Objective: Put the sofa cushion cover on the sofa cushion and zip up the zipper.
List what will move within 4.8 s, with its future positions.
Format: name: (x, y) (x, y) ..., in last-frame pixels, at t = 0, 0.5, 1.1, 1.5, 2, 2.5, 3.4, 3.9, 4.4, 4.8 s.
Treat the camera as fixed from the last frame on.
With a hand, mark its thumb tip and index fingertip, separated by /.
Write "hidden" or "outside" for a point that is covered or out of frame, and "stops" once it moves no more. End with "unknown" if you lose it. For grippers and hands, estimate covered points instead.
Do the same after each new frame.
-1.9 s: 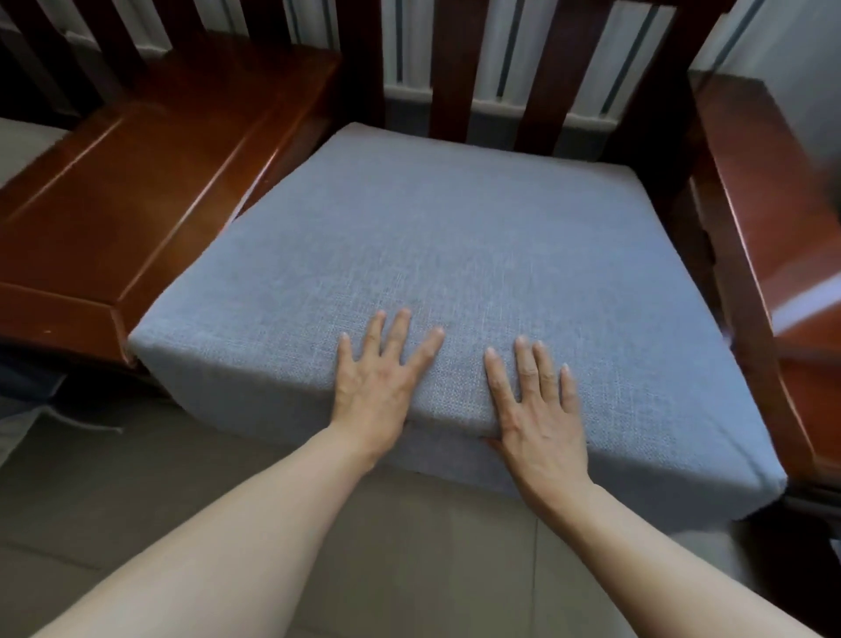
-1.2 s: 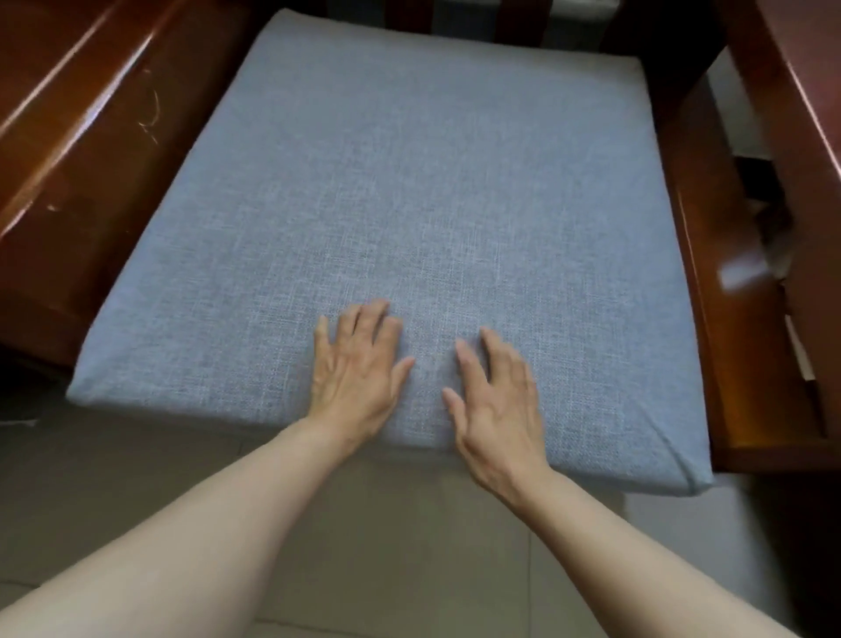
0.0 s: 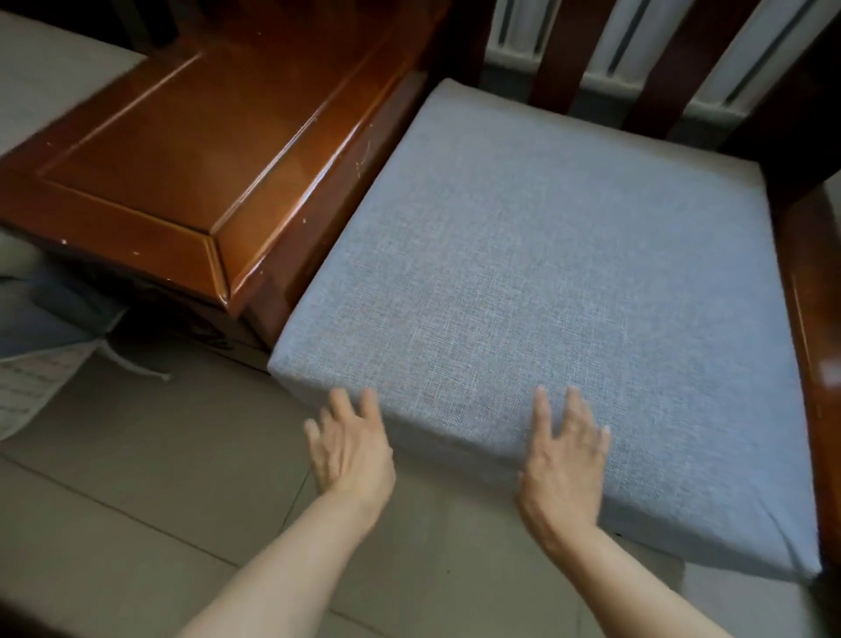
blue-grey covered sofa cushion: (572, 309) (563, 300) (531, 291) stops
left hand: (385, 439)/(370, 388) (430, 396)/(474, 346) (534, 470)/(524, 383) unknown
right hand: (542, 461)/(545, 382) (559, 424)/(539, 365) (761, 504)/(691, 420) outside unknown

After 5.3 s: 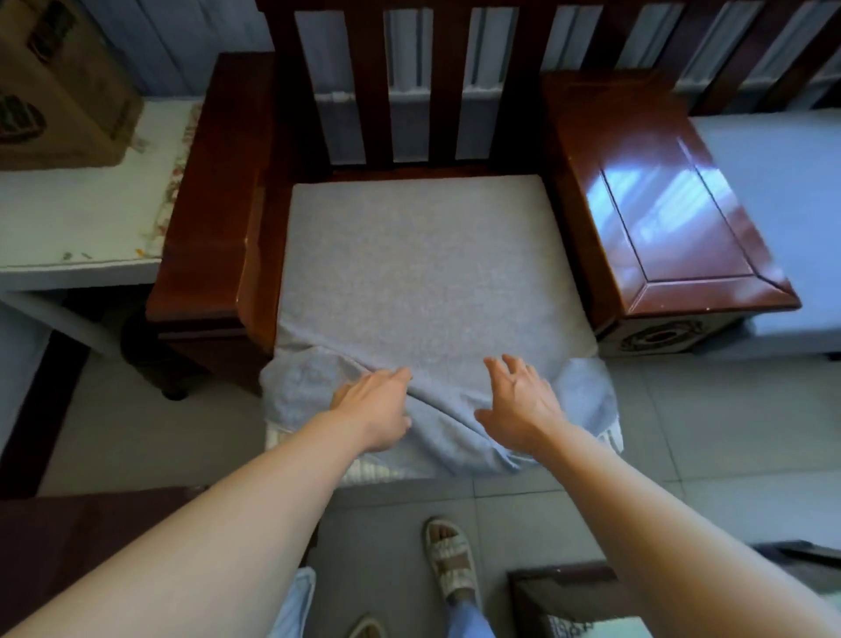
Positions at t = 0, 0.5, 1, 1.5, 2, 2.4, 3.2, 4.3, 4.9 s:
cream checked cushion with dark underside: (431, 316) (431, 316) (431, 316) (431, 316) (431, 316) (431, 316) (427, 353) (412, 366) (417, 352)
grey zippered cushion cover: (431, 309) (431, 309) (431, 309) (412, 323) (417, 317) (428, 321) (453, 317) (444, 333) (460, 324)
left hand: (410, 411)/(408, 371) (442, 504)/(444, 463) (468, 474)/(500, 447) (509, 473)/(522, 449) (516, 467)/(527, 446) (524, 465)/(529, 445) (522, 478)/(518, 481) (458, 482)/(457, 482) (437, 469)/(454, 463)
right hand: (474, 404)/(486, 353) (485, 502)/(492, 453) (528, 482)/(537, 449) (564, 446)/(580, 439) (579, 423)/(598, 441) (600, 432)/(598, 437) (567, 463)/(565, 464) (498, 479)/(514, 469) (476, 454)/(474, 458)

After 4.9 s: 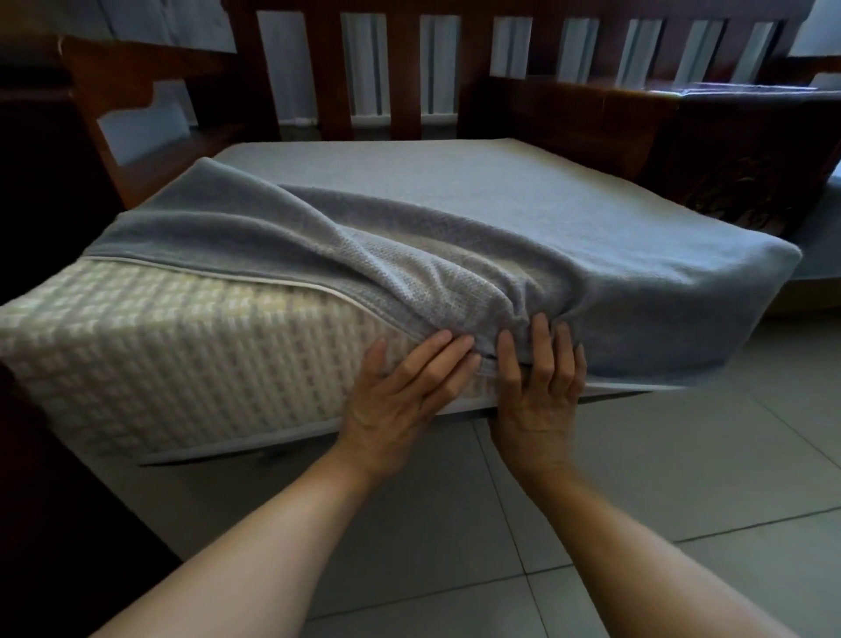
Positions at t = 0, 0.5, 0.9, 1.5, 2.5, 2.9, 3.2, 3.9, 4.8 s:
cream checked cushion with dark underside: (388, 283) (390, 249) (400, 194) (388, 54) outside outside outside outside (353, 9)
grey zippered cushion cover: (447, 237) (473, 175) (505, 29) outside outside outside outside outside outside
left hand: (435, 375)/(469, 345) (424, 274)/(468, 228) (412, 88)/(467, 15) outside outside outside outside outside outside
right hand: (510, 367)/(508, 326) (516, 284)/(507, 207) (533, 120)/outside outside outside outside outside outside outside

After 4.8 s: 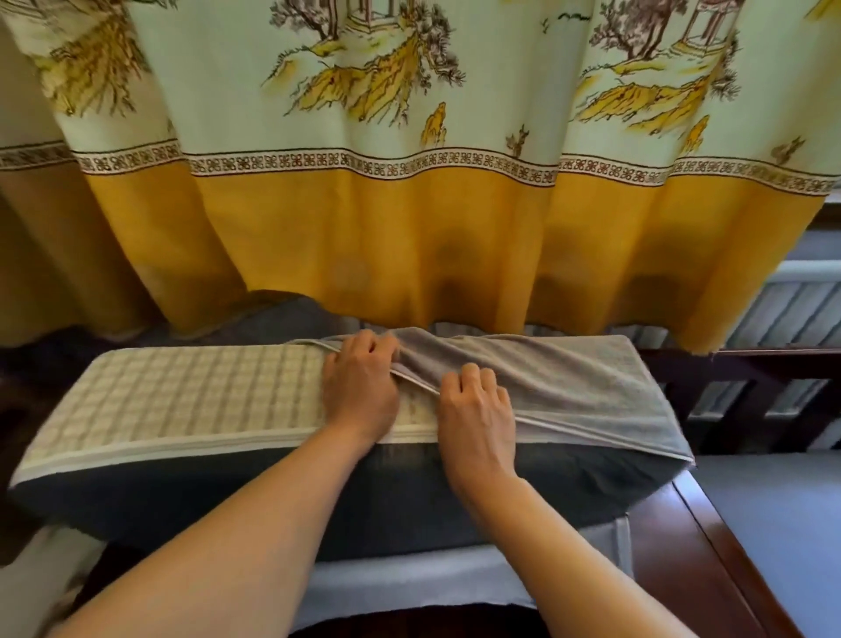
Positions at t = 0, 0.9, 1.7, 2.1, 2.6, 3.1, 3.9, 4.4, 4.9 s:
cream checked cushion with dark underside: (361, 480) (383, 480) (320, 471) (302, 468) (316, 474) (339, 472) (345, 483) (330, 490) (354, 479)
grey zippered cushion cover: (532, 388) (427, 366) (297, 345) (259, 340) (250, 354) (242, 381) (255, 408) (306, 409) (352, 405)
left hand: (382, 366)/(395, 361) (226, 335)/(231, 340) (188, 338)/(154, 349) (143, 319)/(127, 355) (113, 385)/(97, 388) (56, 408)/(61, 403) (74, 445)/(67, 444) (241, 439)/(248, 396) (369, 443)/(385, 433)
right hand: (451, 420)/(449, 409) (308, 357)/(305, 345) (182, 329)/(197, 337) (159, 320)/(170, 346) (141, 325)/(170, 350) (117, 452)/(141, 400) (162, 452)/(148, 447) (359, 436)/(347, 423) (458, 431)/(455, 430)

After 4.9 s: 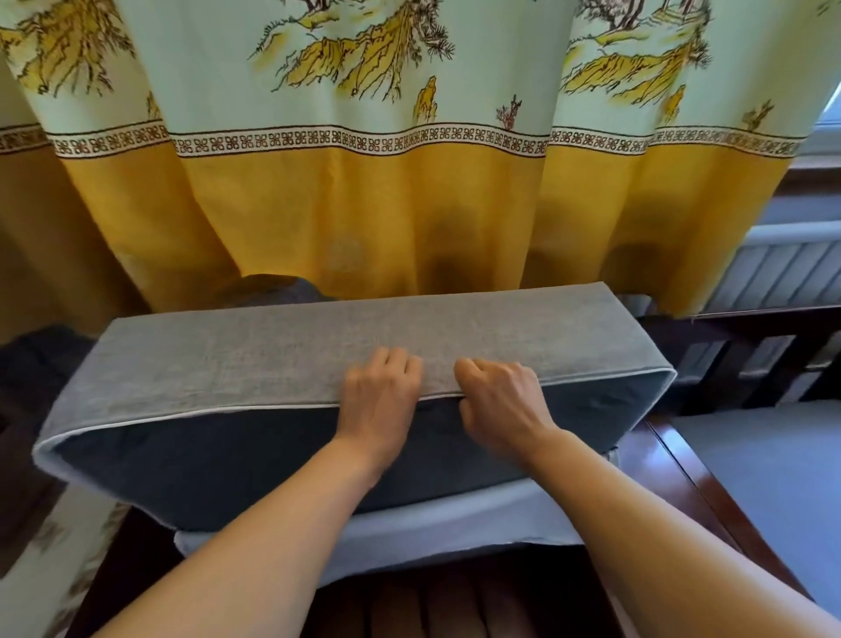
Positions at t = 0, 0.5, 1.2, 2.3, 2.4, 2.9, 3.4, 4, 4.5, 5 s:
cream checked cushion with dark underside: (368, 454) (376, 449) (445, 443) (433, 416) stops
grey zippered cushion cover: (368, 375) (384, 369) (468, 363) (474, 523) (477, 527) (504, 538) (574, 509) (534, 432) (517, 441) (493, 441)
left hand: (387, 412)/(403, 400) (522, 428)/(529, 357) (563, 412)/(594, 343) (577, 539)/(589, 481) (586, 545)/(596, 486) (626, 516)/(625, 470) (698, 424)/(685, 416) (666, 353)/(654, 350) (648, 347)/(646, 352) (647, 347)/(644, 346)
right hand: (473, 393)/(474, 390) (588, 368)/(618, 351) (640, 393)/(636, 367) (618, 514)/(614, 514) (616, 518)/(619, 527) (627, 486)/(635, 471) (669, 434)/(675, 435) (655, 372)/(649, 373) (649, 409)/(643, 404) (612, 446)/(603, 436)

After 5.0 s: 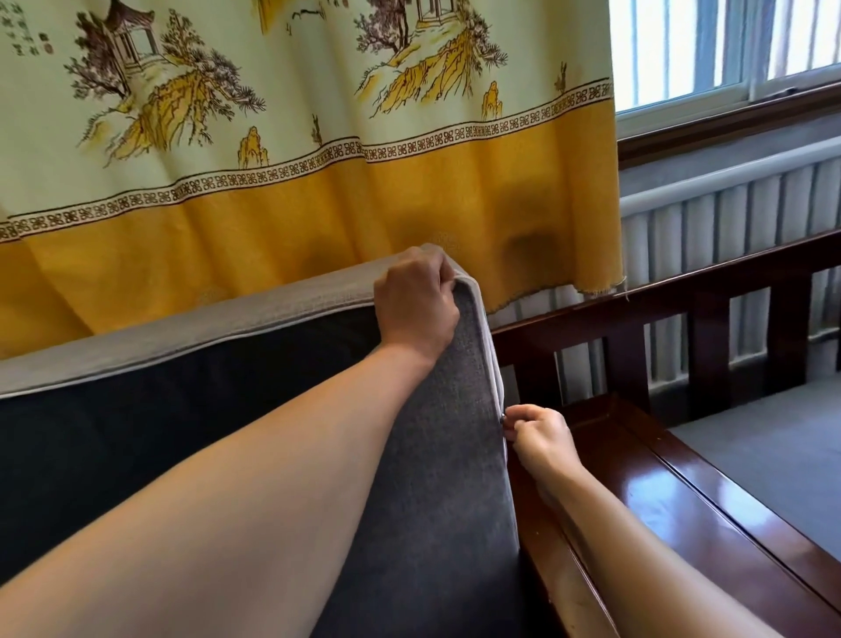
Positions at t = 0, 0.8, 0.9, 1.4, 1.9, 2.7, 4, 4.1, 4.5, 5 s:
grey zippered cushion cover: (315, 441) (309, 431) (306, 430) (303, 418) (278, 377) (212, 406) (104, 443) (89, 443) (9, 458) outside
left hand: (447, 271)/(446, 273) (447, 271)/(447, 274) (448, 271)/(448, 275) (449, 270)/(448, 274) (453, 274)/(449, 278) (352, 297)/(355, 301) (133, 362)/(148, 364) (129, 364)/(145, 356) outside outside
right hand: (516, 435)/(497, 422) (509, 438)/(497, 413) (507, 431)/(497, 407) (507, 372)/(503, 344) (490, 288)/(469, 261) (457, 287)/(445, 268) (241, 350)/(242, 329) (168, 369)/(170, 349) (105, 388)/(122, 368) (7, 414)/(20, 396)

